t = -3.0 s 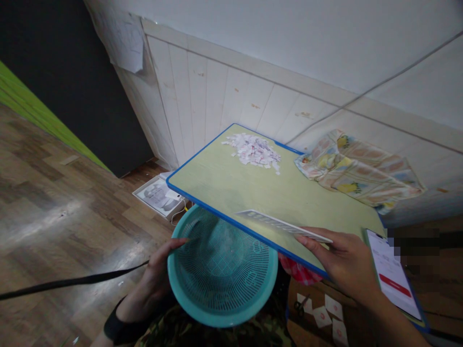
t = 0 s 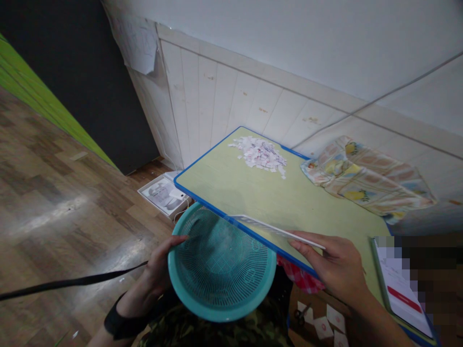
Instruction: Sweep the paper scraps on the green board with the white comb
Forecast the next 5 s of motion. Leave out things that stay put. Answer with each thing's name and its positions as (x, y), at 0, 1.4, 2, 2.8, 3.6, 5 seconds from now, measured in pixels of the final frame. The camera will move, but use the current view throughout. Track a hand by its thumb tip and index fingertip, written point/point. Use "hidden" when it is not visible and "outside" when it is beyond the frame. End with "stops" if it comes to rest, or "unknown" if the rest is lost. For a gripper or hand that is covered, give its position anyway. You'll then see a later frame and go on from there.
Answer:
white slotted plastic comb: (275, 231) (274, 179) (282, 163) (280, 160) (279, 160) (274, 159)
left hand: (191, 239)/(194, 240) (189, 239)/(191, 240) (191, 241)/(195, 228) (191, 239)/(194, 227) (191, 239)/(194, 230) (192, 239)/(190, 238)
right hand: (296, 240)/(285, 239) (287, 189)/(283, 185) (295, 172)/(295, 172) (293, 164)/(292, 167) (291, 163)/(291, 166) (286, 161)/(285, 163)

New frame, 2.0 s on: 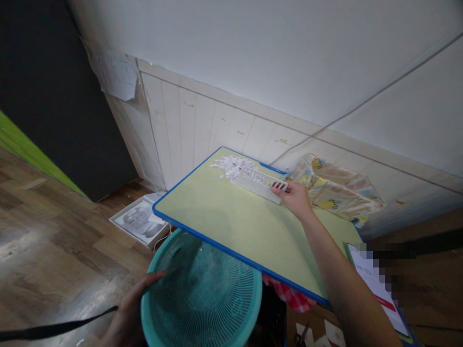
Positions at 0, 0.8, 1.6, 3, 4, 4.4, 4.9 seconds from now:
white slotted plastic comb: (260, 182) (259, 179) (257, 179) (253, 179) (254, 179) (259, 173) (260, 177)
left hand: (172, 276)/(177, 259) (171, 274)/(175, 258) (172, 274)/(175, 262) (173, 274)/(170, 273) stops
right hand: (273, 189)/(273, 189) (270, 182)/(270, 184) (268, 182)/(268, 184) (263, 180)/(263, 181) (265, 181)/(267, 182) (272, 174)/(273, 176) (274, 177)/(277, 181)

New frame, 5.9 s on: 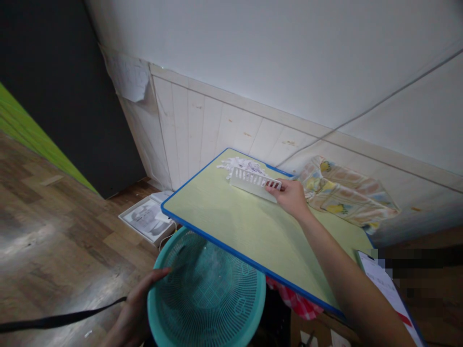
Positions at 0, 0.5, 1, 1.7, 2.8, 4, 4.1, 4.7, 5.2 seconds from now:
white slotted plastic comb: (255, 183) (251, 185) (248, 194) (266, 221) (260, 243) (249, 225) (250, 231) (255, 244) (258, 242)
left hand: (176, 271)/(175, 272) (175, 271)/(177, 271) (176, 271)/(180, 272) (179, 270)/(184, 270) (176, 270)/(181, 270) (176, 269)/(175, 269) (176, 269)/(176, 271) (176, 269)/(178, 273) (176, 270)/(178, 274)
right hand: (266, 187)/(267, 190) (262, 191)/(261, 191) (260, 200)/(258, 197) (283, 227)/(279, 223) (279, 246)/(272, 243) (266, 232)/(260, 229) (267, 236)/(261, 234) (274, 253)/(267, 249) (276, 247)/(270, 243)

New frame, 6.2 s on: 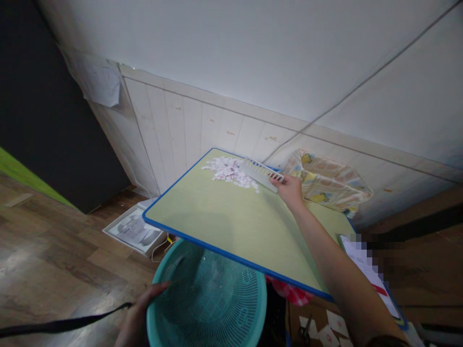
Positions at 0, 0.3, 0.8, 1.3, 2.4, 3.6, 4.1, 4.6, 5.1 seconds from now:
white slotted plastic comb: (261, 174) (254, 175) (239, 165) (233, 168) (254, 170) (244, 172) (252, 170) (246, 174) (243, 176)
teal plastic colander: (208, 299) (209, 294) (215, 292) (208, 290) (210, 296) hidden (211, 297) stops
left hand: (179, 292)/(180, 272) (181, 284)/(179, 268) (182, 278)/(182, 270) (175, 285)/(177, 269) (177, 288)/(176, 274) unknown
right hand: (271, 179)/(269, 177) (262, 178)/(262, 178) (248, 167)/(247, 167) (243, 170)/(242, 171) (263, 173)/(262, 172) (255, 175)/(254, 173) (259, 173)/(259, 173) (256, 176)/(257, 175) (251, 178)/(251, 177)

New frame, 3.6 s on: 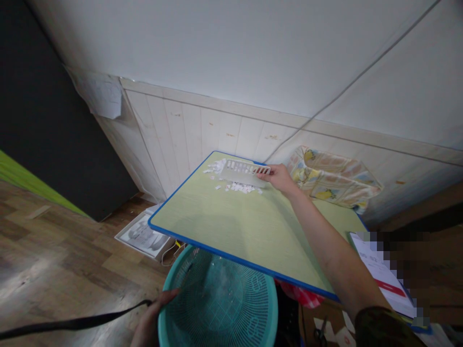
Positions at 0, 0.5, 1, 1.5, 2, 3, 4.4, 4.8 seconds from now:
white slotted plastic comb: (245, 173) (254, 171) (248, 175) (245, 178) (241, 182) (267, 192) (267, 198) (263, 199)
teal plastic colander: hidden (219, 302) (220, 303) (221, 303) (222, 303) (225, 311) stops
right hand: (256, 176)/(256, 174) (261, 174)/(261, 173) (258, 177)/(259, 176) (253, 179)/(253, 178) (251, 184)/(250, 181) (282, 195)/(279, 190) (283, 198)/(280, 193) (279, 201)/(277, 197)

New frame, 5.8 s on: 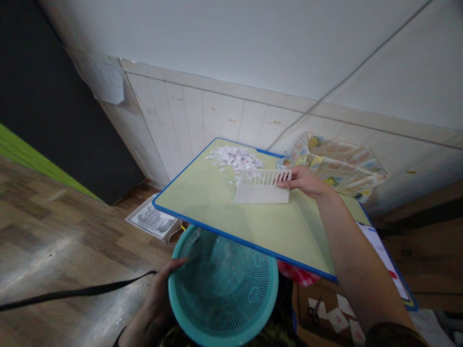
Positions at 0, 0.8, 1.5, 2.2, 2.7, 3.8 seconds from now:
white slotted plastic comb: hidden (256, 190) (255, 195) (276, 226) (278, 232) (268, 187)

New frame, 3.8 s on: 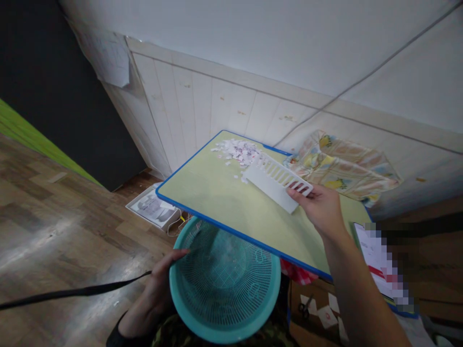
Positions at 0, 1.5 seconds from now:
white slotted plastic comb: (277, 183) (265, 193)
right hand: (287, 192)/(287, 191) (279, 200)/(277, 200)

